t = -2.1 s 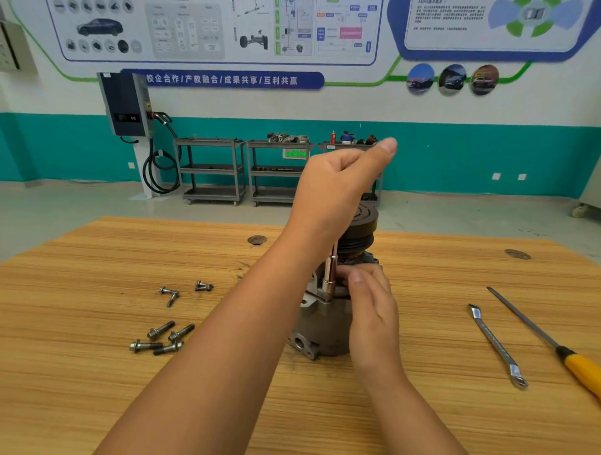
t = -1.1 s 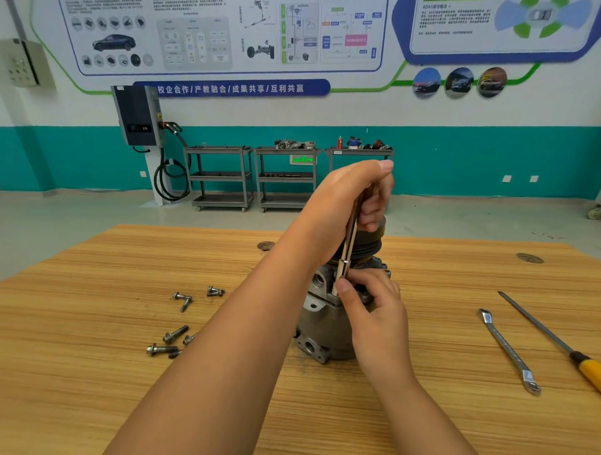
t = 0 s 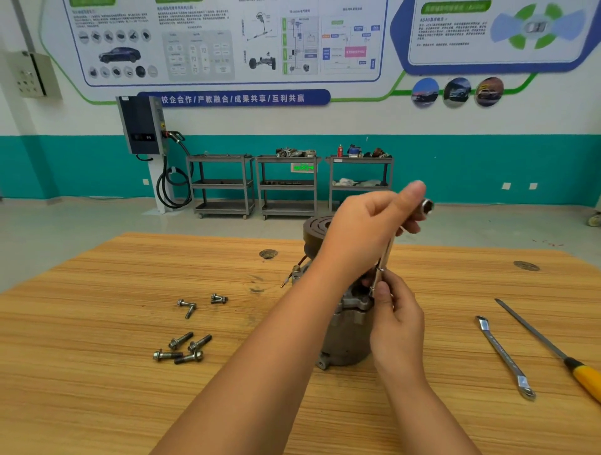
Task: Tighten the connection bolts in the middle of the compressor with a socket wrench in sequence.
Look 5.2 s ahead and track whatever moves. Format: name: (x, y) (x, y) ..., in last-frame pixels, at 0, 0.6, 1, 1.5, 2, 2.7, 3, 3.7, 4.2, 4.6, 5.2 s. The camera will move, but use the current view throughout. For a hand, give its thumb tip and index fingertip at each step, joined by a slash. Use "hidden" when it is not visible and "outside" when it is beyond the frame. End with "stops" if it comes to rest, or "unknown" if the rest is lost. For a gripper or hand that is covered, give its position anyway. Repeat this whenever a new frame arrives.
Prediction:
L-shaped chrome socket wrench: (388, 248) (381, 240) (380, 238) (382, 242) (393, 239) (399, 236) (388, 234) (368, 243) (379, 233) (375, 232) (370, 238)
short silver bolt: (191, 311) hidden hidden hidden (336, 275) hidden hidden hidden hidden hidden hidden
left hand: (416, 187)/(422, 221) (194, 303)/(191, 286) (196, 308)/(190, 308) (231, 275)/(227, 274) (344, 279)/(342, 279) (372, 290)/(363, 290) (373, 294)/(366, 291) (372, 286)/(356, 277) (376, 285)/(359, 276) (374, 285)/(359, 276) (382, 199)/(378, 198)
right hand: (376, 281)/(366, 267) (382, 279)/(372, 268) (382, 279)/(374, 270) (383, 280)/(375, 271) (390, 278)/(379, 272) (390, 277)/(382, 270) (383, 276)/(374, 265) (361, 276)/(364, 261) (365, 273)/(368, 261) (360, 273)/(362, 270) (359, 272)/(359, 272)

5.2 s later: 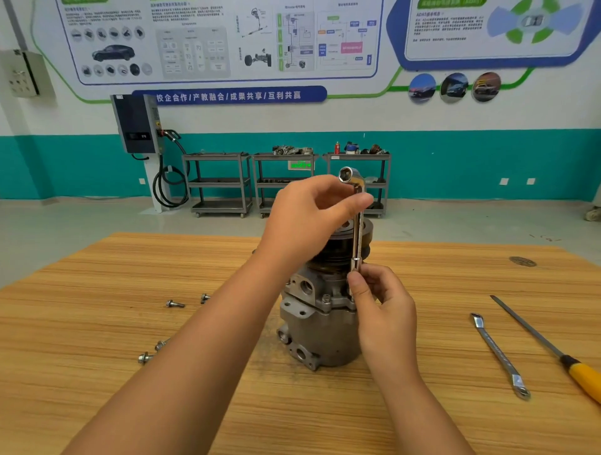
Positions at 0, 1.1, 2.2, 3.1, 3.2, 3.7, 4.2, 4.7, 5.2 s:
left hand: (370, 194)/(365, 193) (366, 191)/(373, 205) (372, 195)/(367, 206) (366, 197)/(379, 208) (370, 198)/(380, 208) (366, 203)/(374, 214) stops
right hand: (348, 271)/(348, 271) (348, 280)/(344, 274) (348, 279)/(345, 278) (347, 278)/(348, 280) (345, 279)/(351, 280) (350, 277)/(345, 274) (345, 281)/(348, 282) (360, 280)/(340, 274) (350, 278)/(347, 279)

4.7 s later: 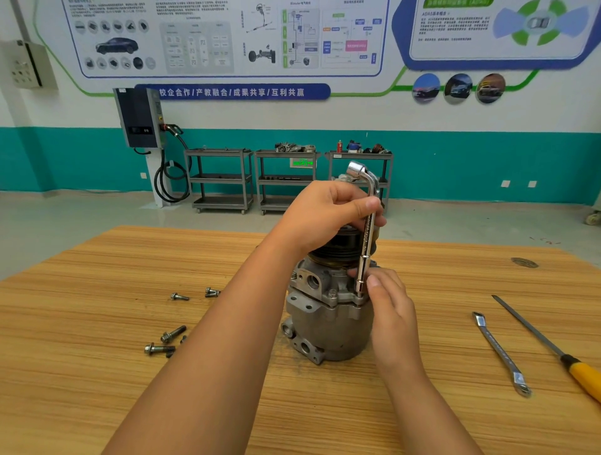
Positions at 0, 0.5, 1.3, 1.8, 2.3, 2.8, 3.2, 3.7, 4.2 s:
left hand: (373, 199)/(378, 211) (380, 199)/(382, 209) (370, 206)/(376, 204) (380, 203)/(374, 204) (367, 194)/(378, 208) (382, 200)/(379, 210) (371, 193)/(382, 211) (383, 197)/(386, 210) (381, 203)/(380, 189)
right hand: (366, 275)/(346, 269) (356, 273)/(354, 274) (362, 276)/(351, 272) (348, 277)/(357, 276) (360, 276)/(347, 270) (349, 277)/(356, 278) (360, 274)/(352, 266) (352, 276)/(352, 278) (348, 280)/(360, 279)

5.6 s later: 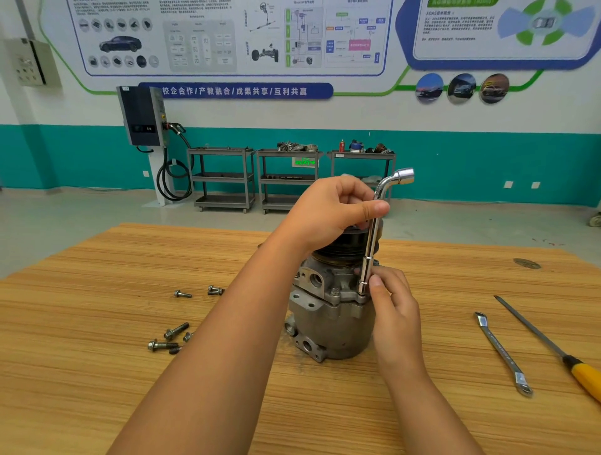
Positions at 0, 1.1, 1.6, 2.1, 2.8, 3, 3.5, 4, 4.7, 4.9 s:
left hand: (382, 208)/(375, 206) (374, 202)/(377, 203) (379, 196)/(375, 200) (386, 200)/(373, 215) (369, 186)/(388, 208) (389, 192)/(386, 212) (375, 187)/(383, 214) (385, 194)/(388, 215) (380, 205)/(383, 219) (382, 202)/(388, 217)
right hand: (368, 276)/(354, 270) (368, 273)/(360, 269) (361, 272)/(356, 274) (351, 276)/(362, 277) (355, 274)/(356, 277) (353, 275)/(358, 278) (358, 275)/(358, 270) (353, 275)/(355, 277) (364, 275)/(355, 275) (361, 276)/(355, 280)

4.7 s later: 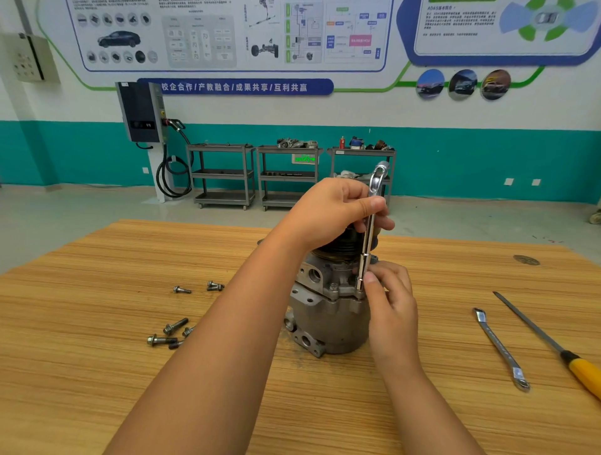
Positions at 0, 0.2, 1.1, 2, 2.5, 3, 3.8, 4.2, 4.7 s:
L-shaped chrome socket wrench: (368, 231) (370, 230) (370, 236) (367, 233) (366, 232) (368, 232) (367, 236) (367, 234) (397, 225)
left hand: (379, 200)/(382, 214) (381, 198)/(386, 212) (394, 216)/(373, 228) (381, 207)/(381, 222) (375, 209)/(372, 220) (374, 207)/(374, 220) (381, 189)/(391, 182) (380, 188)/(382, 168) (372, 195)/(381, 184)
right hand: (363, 271)/(353, 271) (360, 271)/(353, 275) (347, 275)/(365, 279) (354, 275)/(359, 276) (363, 271)/(356, 266) (357, 271)/(353, 271) (363, 271)/(353, 274) (356, 271)/(351, 268) (393, 263)/(387, 258)

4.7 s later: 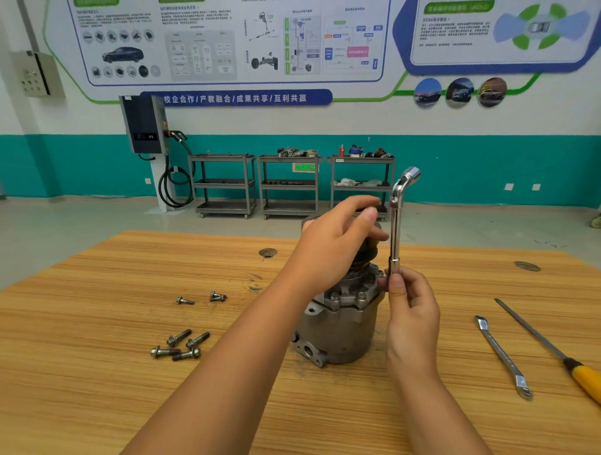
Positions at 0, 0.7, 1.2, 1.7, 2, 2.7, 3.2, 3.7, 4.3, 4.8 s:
L-shaped chrome socket wrench: (395, 235) (431, 272) (461, 282) (433, 268) (422, 268) stops
short silver bolt: (185, 301) (185, 301) (185, 301) (185, 301) (185, 301) (201, 308) (210, 311) (275, 282) (346, 283) (356, 282)
left hand: (371, 207)/(379, 196) (350, 317)/(291, 253) (317, 305)/(289, 266) (299, 288)/(287, 263) (299, 286)/(288, 263) (186, 307)/(185, 299) (200, 304)/(204, 304) (274, 280)/(273, 271) (353, 285)/(346, 261) (350, 284)/(352, 278)
right hand: (393, 272)/(386, 267) (395, 281)/(381, 274) (424, 290)/(406, 293) (398, 284)/(387, 288) (390, 286)/(380, 292) (382, 284)/(378, 284) (381, 284)/(379, 283) (382, 284)/(376, 288) (381, 284)/(377, 284) (382, 282)/(379, 280)

